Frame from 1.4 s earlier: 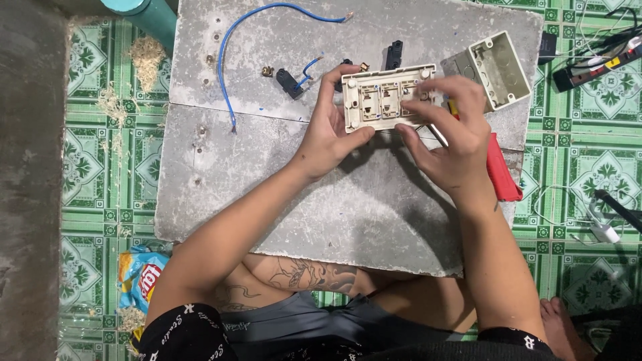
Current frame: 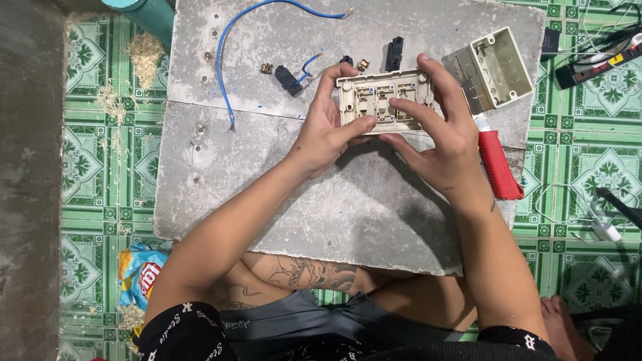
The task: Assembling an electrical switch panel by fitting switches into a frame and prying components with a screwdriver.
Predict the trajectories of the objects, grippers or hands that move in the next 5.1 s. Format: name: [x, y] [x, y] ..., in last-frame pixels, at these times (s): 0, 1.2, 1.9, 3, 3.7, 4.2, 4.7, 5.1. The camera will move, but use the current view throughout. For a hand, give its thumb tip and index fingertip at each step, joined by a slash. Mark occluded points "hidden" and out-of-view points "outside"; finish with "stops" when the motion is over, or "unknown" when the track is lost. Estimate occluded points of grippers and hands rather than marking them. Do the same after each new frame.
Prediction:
cream plastic socket panel: [386, 102] [387, 103] [383, 105] [386, 102] [386, 103] [387, 101] [386, 101] [373, 86]
left hand: [370, 127]/[354, 69] [370, 131]/[369, 70] [368, 124]/[370, 73] [366, 108]/[374, 67] [364, 108]/[372, 70] [365, 110]/[372, 71] [364, 111]/[369, 71] [355, 95]/[353, 58]
right hand: [382, 134]/[390, 104] [381, 135]/[393, 105] [379, 137]/[388, 108] [374, 141]/[369, 127] [380, 133]/[392, 126] [379, 137]/[374, 124] [383, 131]/[392, 127] [402, 156]/[399, 148]

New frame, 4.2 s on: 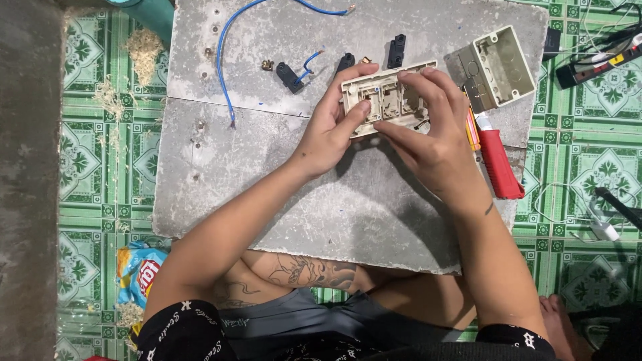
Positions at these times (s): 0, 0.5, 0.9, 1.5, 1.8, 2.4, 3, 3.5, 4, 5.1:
cream plastic socket panel: [389, 99] [388, 100] [375, 84] [380, 88] [389, 101] [397, 121] [396, 122] [396, 122] [396, 124] [396, 119]
tiny metal contact clip: hidden hidden hidden [417, 122] [403, 124] [400, 140] [396, 141] [395, 141] [394, 145] [423, 116]
left hand: [367, 109]/[374, 69] [366, 110]/[372, 69] [356, 93]/[355, 56] [371, 137]/[361, 59] [384, 147]/[377, 71] [396, 164]/[393, 83] [396, 162]/[394, 85] [399, 163]/[394, 85] [400, 164]/[394, 88] [386, 154]/[387, 83]
right hand: [381, 136]/[375, 123] [384, 130]/[393, 125] [403, 155]/[400, 147] [418, 120]/[419, 112] [412, 126]/[410, 118] [403, 147]/[409, 138] [401, 149]/[406, 142] [400, 147]/[408, 145] [400, 151]/[406, 146] [422, 116]/[425, 111]

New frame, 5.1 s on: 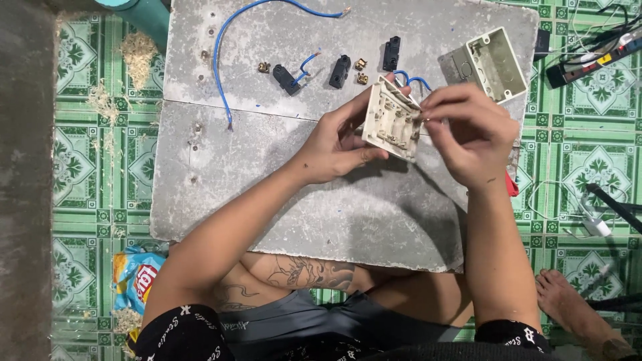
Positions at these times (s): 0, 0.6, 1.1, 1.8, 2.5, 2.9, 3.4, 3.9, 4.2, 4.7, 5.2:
cream plastic socket panel: [393, 120] [394, 105] [392, 132] [369, 87] [374, 103] [391, 131] [388, 132] [370, 119] [376, 115] [375, 88] [398, 116]
tiny metal contact clip: [420, 117] hidden hidden [387, 170] hidden hidden hidden [411, 130] [409, 129] [433, 103] [393, 127]
left hand: [384, 155]/[384, 85] [377, 136]/[379, 94] [371, 135]/[401, 112] [350, 101]/[350, 86] [361, 111]/[370, 89] [371, 119]/[386, 120] [364, 111]/[378, 108] [364, 114]/[364, 101] [354, 112]/[361, 100] [358, 116]/[362, 82] [381, 145]/[385, 106]
right hand: [419, 118]/[422, 112] [412, 112]/[421, 76] [404, 122]/[409, 114] [394, 170]/[390, 156] [363, 177]/[360, 175] [367, 174]/[371, 175] [369, 170]/[374, 173] [421, 132]/[420, 127] [419, 127]/[419, 120] [438, 99]/[439, 91] [400, 122]/[397, 129]

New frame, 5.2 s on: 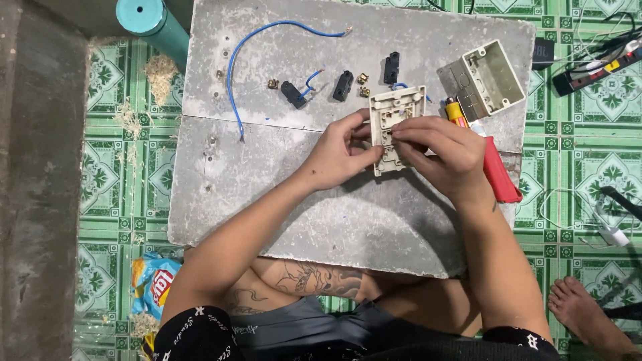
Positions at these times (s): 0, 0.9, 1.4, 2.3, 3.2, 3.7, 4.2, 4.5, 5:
cream plastic socket panel: [397, 126] [400, 130] [400, 133] [388, 110] [377, 131] [336, 77] [336, 78] [343, 83] [375, 108]
tiny metal contact clip: [391, 135] [387, 141] hidden hidden hidden hidden hidden [368, 138] [386, 141]
left hand: [382, 153]/[385, 118] [385, 149]/[389, 131] [382, 143]/[388, 132] [375, 130]/[375, 115] [372, 140]/[364, 130] [325, 89]/[296, 56] [312, 87]/[312, 50] [319, 87]/[319, 61] [355, 128]/[355, 85]
right hand: [398, 130]/[395, 137] [394, 136]/[392, 140] [394, 135]/[397, 145] [379, 145]/[384, 144] [408, 147]/[411, 143] [350, 144]/[351, 125] [351, 142]/[348, 134] [375, 142]/[370, 135] [386, 148]/[392, 146]

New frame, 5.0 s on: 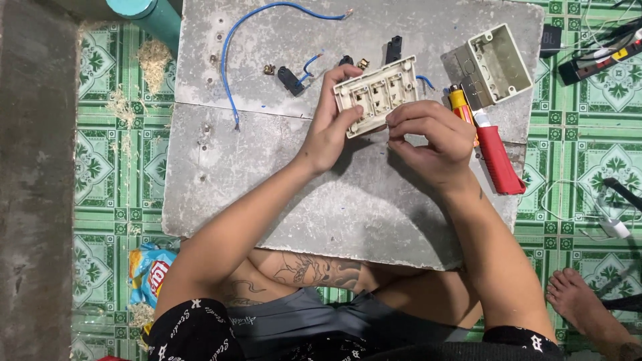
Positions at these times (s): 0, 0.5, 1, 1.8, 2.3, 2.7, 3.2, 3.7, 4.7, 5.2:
cream plastic socket panel: [377, 96] [385, 98] [387, 99] [392, 98] [396, 97] [397, 96] [396, 97] [396, 96] [385, 99] [387, 107]
left hand: [356, 117]/[357, 71] [367, 117]/[364, 75] [371, 128]/[372, 75] [374, 130]/[379, 81] [378, 127]/[388, 88] [379, 126]/[388, 91] [377, 123]/[386, 90] [376, 121]/[384, 90] [375, 120]/[370, 70] [373, 132]/[370, 78]
right hand: [388, 138]/[395, 136] [388, 120]/[395, 129] [384, 121]/[393, 130] [383, 120]/[392, 129] [388, 115]/[393, 129] [386, 114]/[394, 135] [384, 111]/[393, 140] [381, 110]/[395, 135] [392, 111]/[385, 122] [394, 111]/[410, 81]

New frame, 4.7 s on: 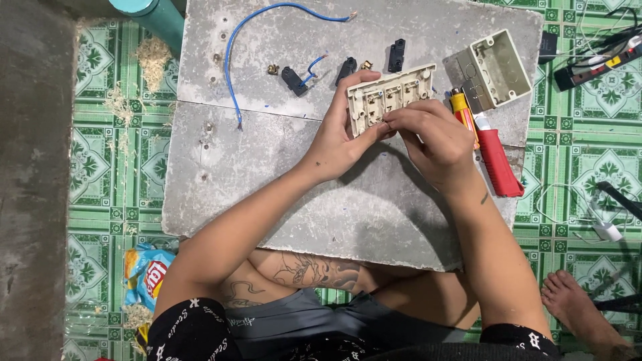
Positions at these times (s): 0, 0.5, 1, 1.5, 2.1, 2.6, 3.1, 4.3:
cream plastic socket panel: [390, 100] [392, 109] [391, 110] [392, 111] [396, 106] [395, 107] [386, 100] [366, 83]
left hand: [380, 121]/[376, 72] [377, 133]/[376, 80] [378, 134]/[376, 82] [379, 135]/[377, 82] [380, 135]/[377, 78] [379, 137]/[381, 81] [360, 131]/[369, 68] [354, 110]/[347, 56]
right hand: [397, 113]/[390, 124] [398, 113]/[416, 83] [399, 121]/[418, 64] [401, 120]/[421, 65] [395, 115]/[408, 78] [386, 131]/[385, 122] [414, 110]/[421, 109] [385, 150]/[388, 148]

